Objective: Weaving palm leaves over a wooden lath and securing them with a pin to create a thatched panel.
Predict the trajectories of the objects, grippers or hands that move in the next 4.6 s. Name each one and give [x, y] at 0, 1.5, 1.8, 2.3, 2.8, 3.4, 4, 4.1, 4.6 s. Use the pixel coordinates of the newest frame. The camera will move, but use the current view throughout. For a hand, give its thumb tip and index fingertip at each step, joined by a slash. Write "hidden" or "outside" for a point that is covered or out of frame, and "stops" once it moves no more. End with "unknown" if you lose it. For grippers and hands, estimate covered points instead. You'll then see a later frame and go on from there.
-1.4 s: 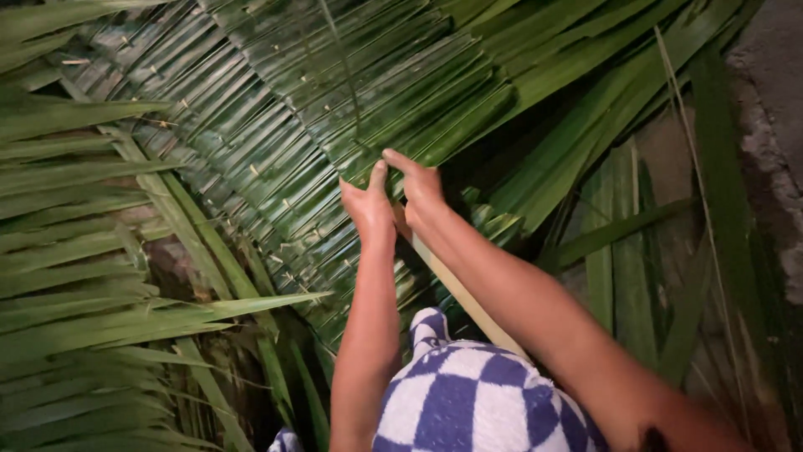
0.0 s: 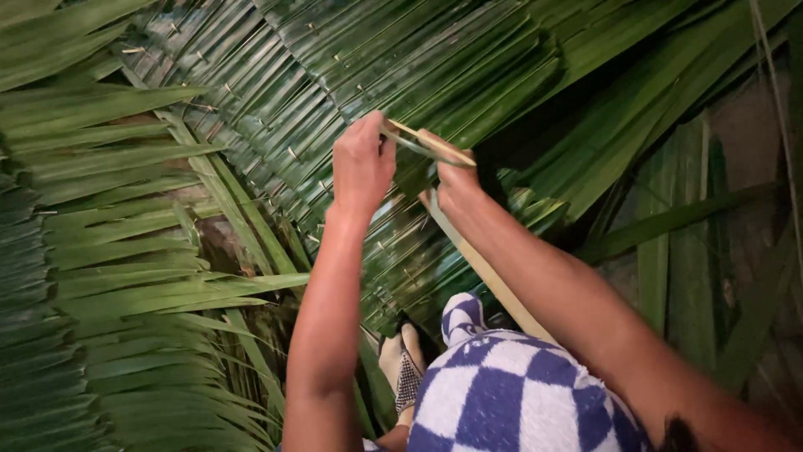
woven palm leaf panel: [408, 63] outside [354, 26] [374, 55] [400, 72] [402, 75] [405, 88] [403, 88] [386, 61]
wooden lath: [483, 270] [454, 255] [459, 248] [462, 255] [452, 242] [448, 244] [441, 242] [440, 245] [438, 253]
thin stitching strip: [424, 142] [394, 123] [399, 119] [397, 117] [389, 122] [390, 130] [392, 126] [388, 129] [369, 153]
left hand: [394, 138]/[390, 134] [373, 160]/[371, 159] [381, 168]/[381, 169] [354, 169]/[363, 175] [363, 174]/[370, 173] [347, 225]/[351, 220] [349, 180]/[349, 177] [348, 181]/[346, 176] [391, 172]/[384, 179]
right hand: [420, 130]/[423, 138] [398, 135]/[406, 142] [402, 133]/[411, 129] [394, 133]/[409, 129] [387, 132]/[399, 132] [387, 136]/[400, 139] [390, 133]/[407, 131] [386, 134]/[401, 136] [397, 150]/[406, 151]

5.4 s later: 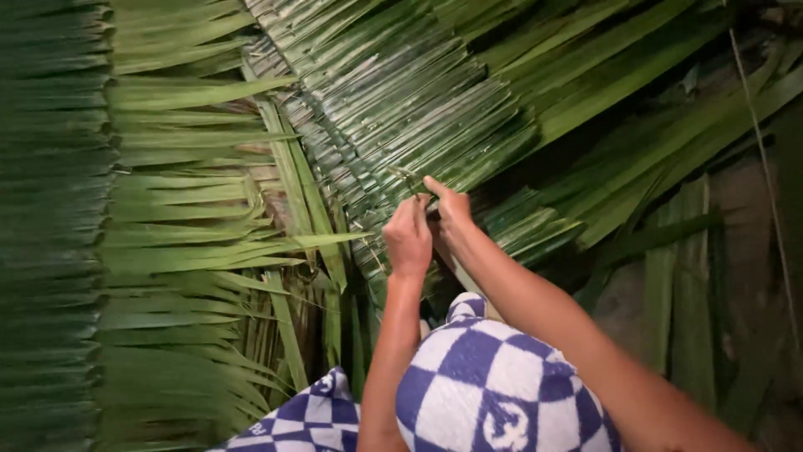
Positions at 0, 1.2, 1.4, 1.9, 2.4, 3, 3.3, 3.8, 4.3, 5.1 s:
woven palm leaf panel: [414, 88] [417, 111] [414, 105] [424, 113] [429, 109] [419, 103] [403, 76] [404, 81] [417, 83] [354, 31]
wooden lath: [462, 274] [456, 263] [458, 263] [464, 271] [456, 262] [469, 269] [468, 256] [470, 260] [477, 270] [474, 249]
thin stitching strip: [408, 177] [385, 157] [406, 167] [399, 153] stops
left hand: [422, 203]/[430, 202] [364, 116]/[363, 108] [393, 143]/[390, 148] [425, 188]/[423, 197] [439, 220]/[415, 186] [404, 156]/[372, 164] [408, 197]/[388, 178] [411, 145]/[424, 165] [408, 158]/[427, 179] [401, 138]/[414, 163]
right hand: [427, 182]/[436, 193] [432, 180]/[428, 192] [427, 180]/[438, 183] [428, 171]/[437, 180] [429, 168]/[443, 184] [430, 167]/[443, 173] [428, 159]/[445, 173] [432, 180]/[427, 202] [422, 173]/[427, 199] [431, 152]/[428, 166]

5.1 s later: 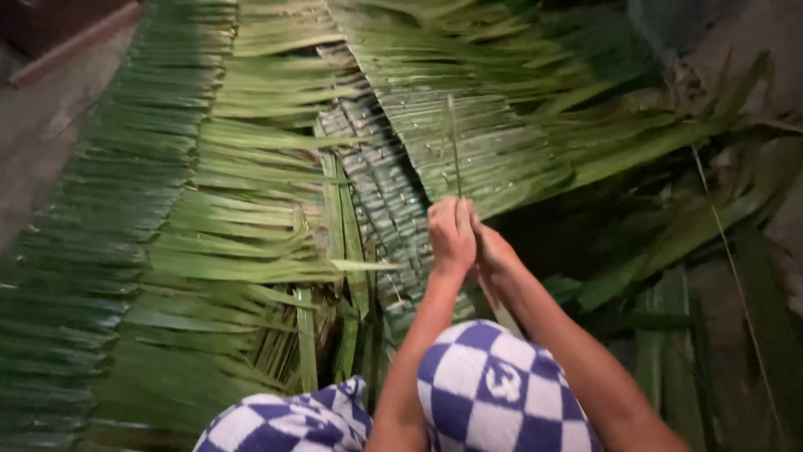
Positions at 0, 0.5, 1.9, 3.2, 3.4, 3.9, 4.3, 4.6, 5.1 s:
woven palm leaf panel: [458, 119] [460, 149] [387, 197] stops
wooden lath: [498, 308] [481, 316] [383, 320] stops
bunch of long palm leaves: hidden hidden hidden outside outside outside outside outside [235, 451]
left hand: [465, 198]/[468, 220] [440, 211]/[452, 227] outside outside outside outside outside outside outside
right hand: [471, 220]/[464, 231] [452, 216]/[440, 227] [565, 221]/[545, 226] [422, 236]/[415, 242] [309, 413]/[308, 388] outside/[178, 396] [152, 418]/[171, 347] outside/[195, 424] [192, 445]/[232, 393]

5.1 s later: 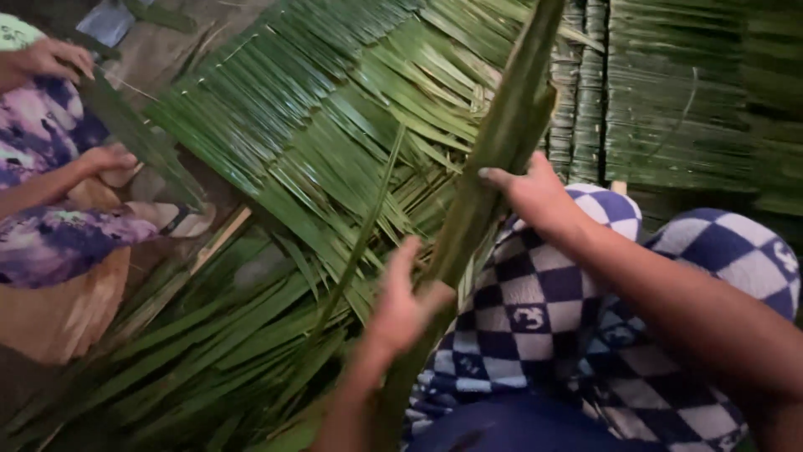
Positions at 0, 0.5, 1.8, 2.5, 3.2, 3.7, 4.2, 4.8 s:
bunch of long palm leaves: [474, 207] [449, 208] [474, 199] [628, 139] [613, 223] [578, 233] [595, 226] [592, 227]
left hand: [443, 284]/[411, 236] [404, 271]/[408, 254] [415, 274]/[403, 244] [542, 183]/[548, 178] [590, 220]/[584, 212] [563, 220]/[549, 214] [571, 217]/[559, 210] [576, 220]/[564, 211]
right hand: [460, 177]/[487, 167] [500, 168]/[505, 169] [530, 138]/[521, 138] outside [648, 221]/[648, 225] [608, 229]/[615, 235] [629, 223]/[621, 234] [621, 224]/[617, 236]

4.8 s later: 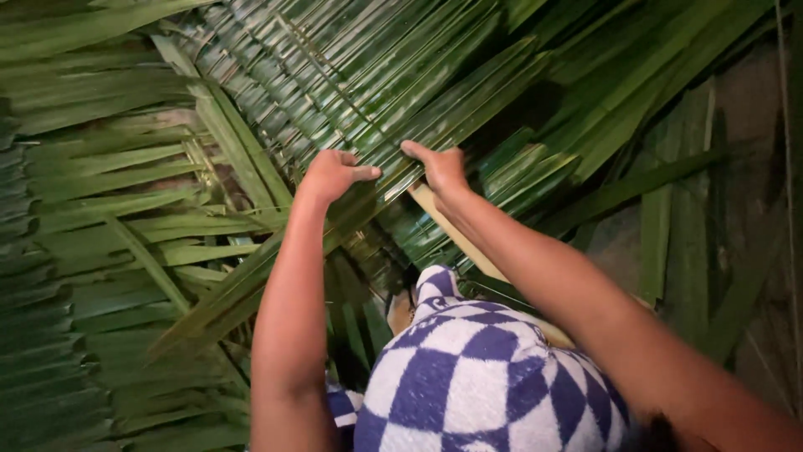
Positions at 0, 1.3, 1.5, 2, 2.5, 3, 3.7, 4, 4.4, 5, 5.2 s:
bunch of long palm leaves: [391, 169] [407, 169] [412, 168] [436, 148] [438, 154] [442, 139] [450, 137] [465, 153] [472, 153] [454, 123] [457, 123]
left hand: [373, 179]/[357, 175] [400, 151]/[387, 156] [400, 146]/[374, 155] [397, 151]/[392, 155] [400, 157]/[389, 156] [415, 182]/[423, 205] [414, 194]/[426, 218] [425, 214]/[435, 234] [410, 206]/[424, 228] [399, 195]/[413, 215] [398, 194]/[410, 213]
right hand: [406, 147]/[420, 151] [411, 151]/[421, 158] [435, 176]/[446, 184] [490, 95]/[509, 108] [439, 139]/[441, 142] [421, 132]/[426, 133] [425, 145]/[435, 145] [435, 162]/[446, 163] [435, 165]/[448, 161] [412, 148]/[425, 141] [417, 146]/[427, 147]

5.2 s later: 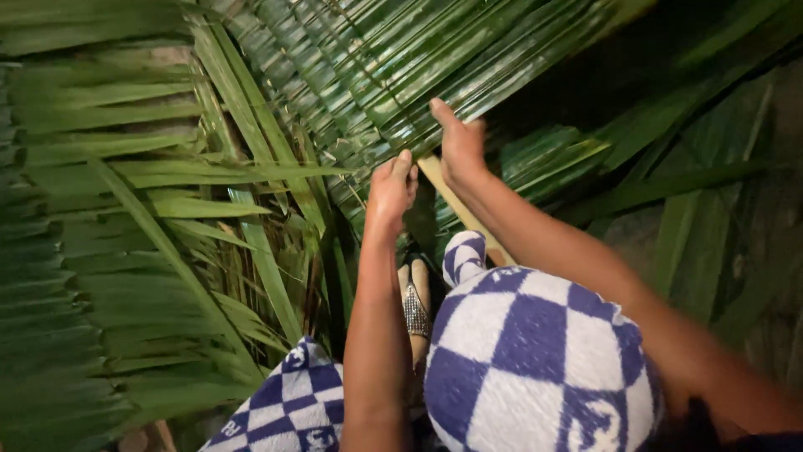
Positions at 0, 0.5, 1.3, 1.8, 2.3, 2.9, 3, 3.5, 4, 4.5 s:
woven palm leaf panel: [414, 44] [414, 44] [428, 24] [432, 25] [421, 0] [422, 11] [423, 8] [427, 16] [428, 7] [429, 21]
wooden lath: [462, 207] [462, 207] [471, 211] [467, 212] [458, 218] [471, 226] stops
thin stitching strip: [366, 60] [366, 60] [366, 60] [366, 60] outside [373, 96] [381, 90] [422, 94] [420, 91] [417, 102]
left hand: [404, 153]/[415, 175] [399, 148]/[410, 169] [403, 103]/[382, 101] [400, 102]/[387, 105] [333, 27]/[331, 19] [383, 107]/[379, 105] [385, 99]/[382, 98] [397, 91]/[386, 89] [367, 114]/[361, 98] [400, 146]/[396, 141]
right hand: [431, 102]/[440, 106] [430, 104]/[439, 103] [424, 99]/[436, 90] [407, 100]/[420, 101] [416, 103]/[413, 107] [410, 100]/[425, 101] [411, 102]/[424, 102] [421, 102]/[429, 99] [426, 103]/[431, 97] [435, 100]/[431, 99]

